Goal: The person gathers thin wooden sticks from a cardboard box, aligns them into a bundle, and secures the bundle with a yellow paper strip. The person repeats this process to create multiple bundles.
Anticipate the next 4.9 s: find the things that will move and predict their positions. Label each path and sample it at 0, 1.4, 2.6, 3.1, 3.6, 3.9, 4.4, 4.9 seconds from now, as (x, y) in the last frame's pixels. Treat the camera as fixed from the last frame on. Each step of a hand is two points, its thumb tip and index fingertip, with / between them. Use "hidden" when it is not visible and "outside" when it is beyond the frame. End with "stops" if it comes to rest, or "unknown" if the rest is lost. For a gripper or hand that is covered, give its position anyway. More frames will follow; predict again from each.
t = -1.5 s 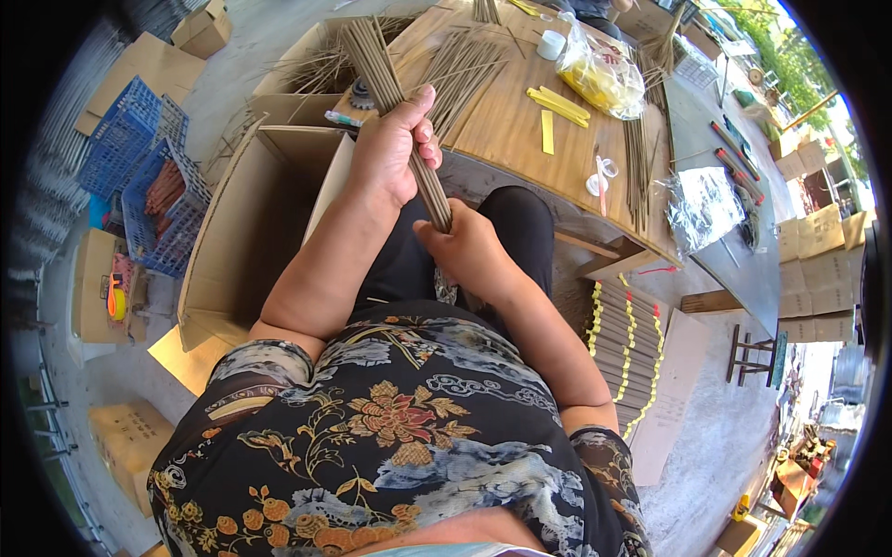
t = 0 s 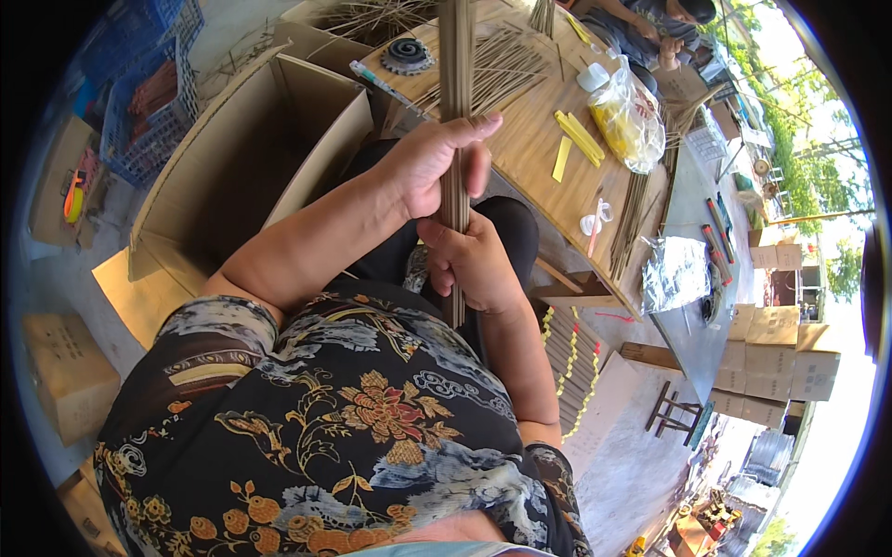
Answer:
bundle of thin wooden sticks: (456, 146) (435, 143) (446, 144) (445, 135) (436, 133) (437, 136) (436, 134) (379, 87)
left hand: (498, 112)/(477, 140) (461, 62)/(461, 94) (480, 70)/(463, 105) (484, 73)/(467, 99) (473, 71)/(460, 114) (470, 74)/(464, 119) (467, 76)/(463, 117) (379, 10)/(373, 44)
right hand: (425, 229)/(435, 235) (412, 231)/(426, 240) (431, 227)/(432, 237) (414, 211)/(428, 223) (422, 209)/(440, 199) (443, 195)/(457, 185) (455, 191)/(466, 199) (499, 265)/(508, 267)

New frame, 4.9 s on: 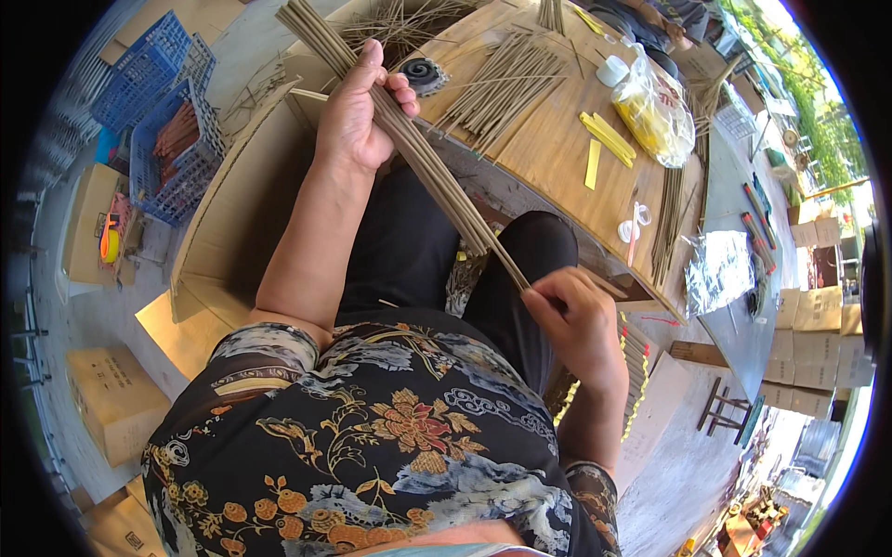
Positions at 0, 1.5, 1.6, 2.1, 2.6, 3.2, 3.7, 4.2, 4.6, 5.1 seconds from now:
bundle of thin wooden sticks: (390, 123) (297, 124) (319, 122) (403, 126) (418, 150) (417, 130) (435, 159) (432, 162) (437, 163) (440, 163)
thin wooden stick: (491, 242) (538, 164) (555, 152) (534, 130) stops
left hand: (373, 43)/(375, 80) (264, 74)/(270, 97) (292, 68)/(296, 94) (402, 69)/(403, 98) (418, 60)/(418, 93) (439, 74)/(428, 101) (450, 70)/(441, 103) (446, 69)/(440, 99) (439, 69)/(446, 101) (456, 85)/(443, 127)
right hand: (532, 295)/(542, 295) (523, 201)/(517, 196) (545, 162)/(540, 164) (445, 163)/(447, 162) (413, 220)/(432, 236) (420, 222)/(442, 233) (415, 235)/(430, 245) (420, 227)/(431, 243) (420, 229)/(440, 248) (418, 230)/(438, 242)

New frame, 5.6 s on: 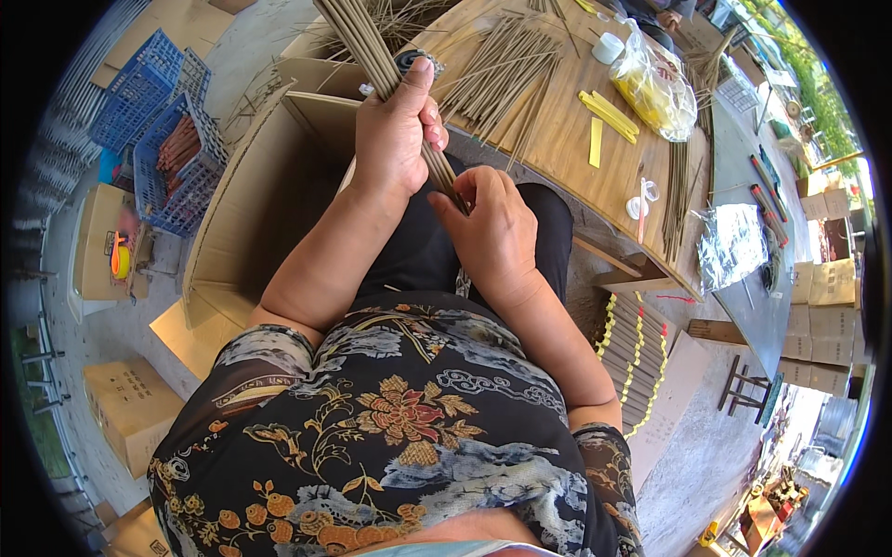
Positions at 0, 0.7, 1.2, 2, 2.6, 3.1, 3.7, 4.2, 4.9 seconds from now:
bundle of thin wooden sticks: (404, 109) (366, 110) (380, 114) (425, 135) (399, 108) (384, 112) (416, 115) (418, 146) (432, 143)
thin wooden stick: hidden hidden (563, 136) (551, 116) stops
left hand: (426, 61)/(426, 89) (340, 29)/(342, 67) (354, 37)/(356, 71) (423, 42)/(423, 75) (391, 26)/(393, 67) (352, 19)/(358, 60) (407, 37)/(408, 83) (398, 26)/(396, 66) (430, 44)/(425, 86)
right hand: (440, 201)/(467, 195) (475, 239)/(493, 232) (558, 160)/(566, 171) (424, 194)/(442, 209) (423, 216)/(447, 226) (501, 181)/(470, 192) (466, 188)/(467, 168) (411, 212)/(432, 223) (418, 210)/(437, 221)

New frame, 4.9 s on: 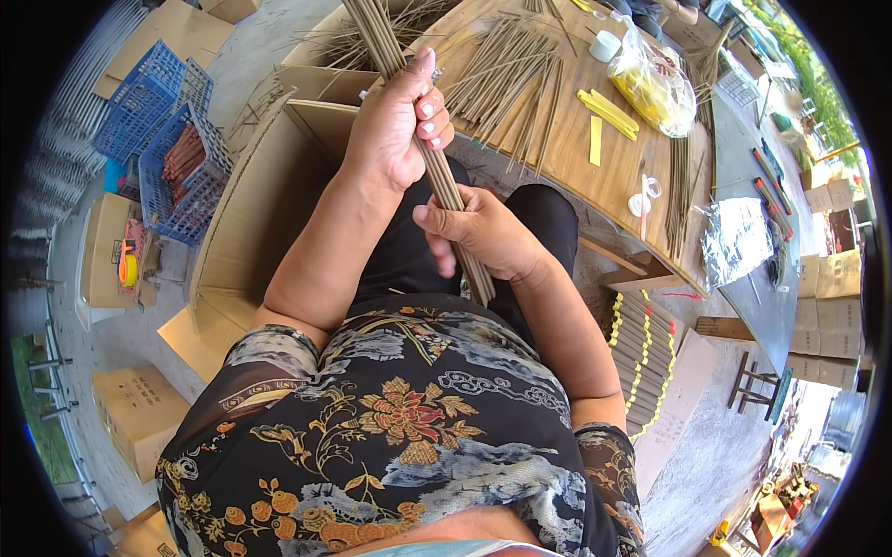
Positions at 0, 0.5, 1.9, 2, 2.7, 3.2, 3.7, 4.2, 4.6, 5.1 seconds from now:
bundle of thin wooden sticks: (428, 146) (412, 107) (389, 120) (386, 122) (392, 127) (402, 130) (400, 135) (405, 138) (394, 133) (392, 120)
small bunch of thin wooden sticks: hidden hidden hidden hidden (546, 121) (505, 104) (429, 148) (429, 157) hidden hidden
left hand: (422, 49)/(419, 90) (428, 45)/(418, 86) (354, 55)/(365, 84) (359, 62)/(369, 89) (372, 71)/(374, 102) (382, 67)/(389, 97) (377, 67)/(404, 90) (381, 69)/(405, 87) (367, 65)/(382, 79) (363, 57)/(372, 72)
right hand: (417, 213)/(437, 223) (428, 190)/(454, 200) (545, 144)/(556, 154) (542, 136)/(554, 147) (537, 132)/(547, 144) (508, 140)/(511, 153) (453, 198)/(462, 202) (449, 195)/(470, 194) (454, 178)/(467, 150) (537, 161)/(486, 157)

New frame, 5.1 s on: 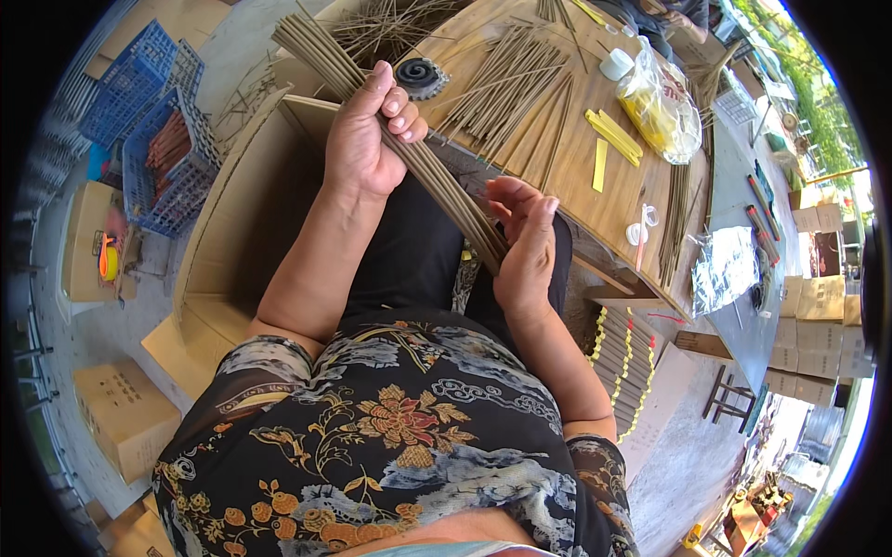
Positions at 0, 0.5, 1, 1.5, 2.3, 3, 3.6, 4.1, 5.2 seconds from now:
bundle of thin wooden sticks: (404, 142) (418, 152) (413, 129) (428, 169) (421, 132) (425, 141) (401, 147) (403, 146) (434, 187)
left hand: (378, 66)/(386, 86) (412, 81)/(427, 99) (439, 87)/(448, 99) (421, 72)/(431, 102) (451, 89)/(438, 121) (452, 83)/(438, 119) (392, 59)/(387, 96) (396, 58)/(388, 98) (420, 70)/(420, 102)
right hand: (552, 200)/(498, 187) (436, 229)/(466, 192) (432, 216)/(460, 217) (416, 235)/(437, 250) (424, 226)/(447, 235) (422, 240)/(454, 235) (468, 257)/(487, 246) (472, 260)/(491, 249) (429, 245)/(442, 259)

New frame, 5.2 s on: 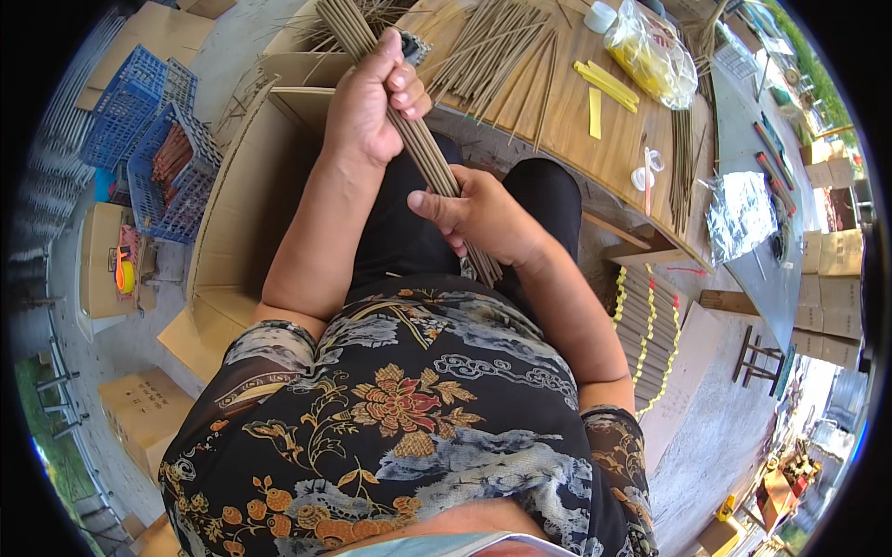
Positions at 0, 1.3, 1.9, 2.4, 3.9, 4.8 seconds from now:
bundle of thin wooden sticks: (414, 136) (426, 127) (354, 107) (383, 117) (390, 121) (395, 119)
thin wooden stick: hidden hidden hidden (528, 93) (420, 73) hidden
left hand: (384, 30)/(390, 60) (423, 41)/(432, 68) (285, 34)/(296, 62) (346, 48)/(355, 72) (355, 39)/(370, 69) (375, 38)/(377, 72)
right hand: (417, 194)/(434, 209) (425, 203)/(448, 218) (483, 214)/(493, 217) (514, 121)/(531, 129) (465, 153)/(467, 130) (421, 188)/(439, 161)

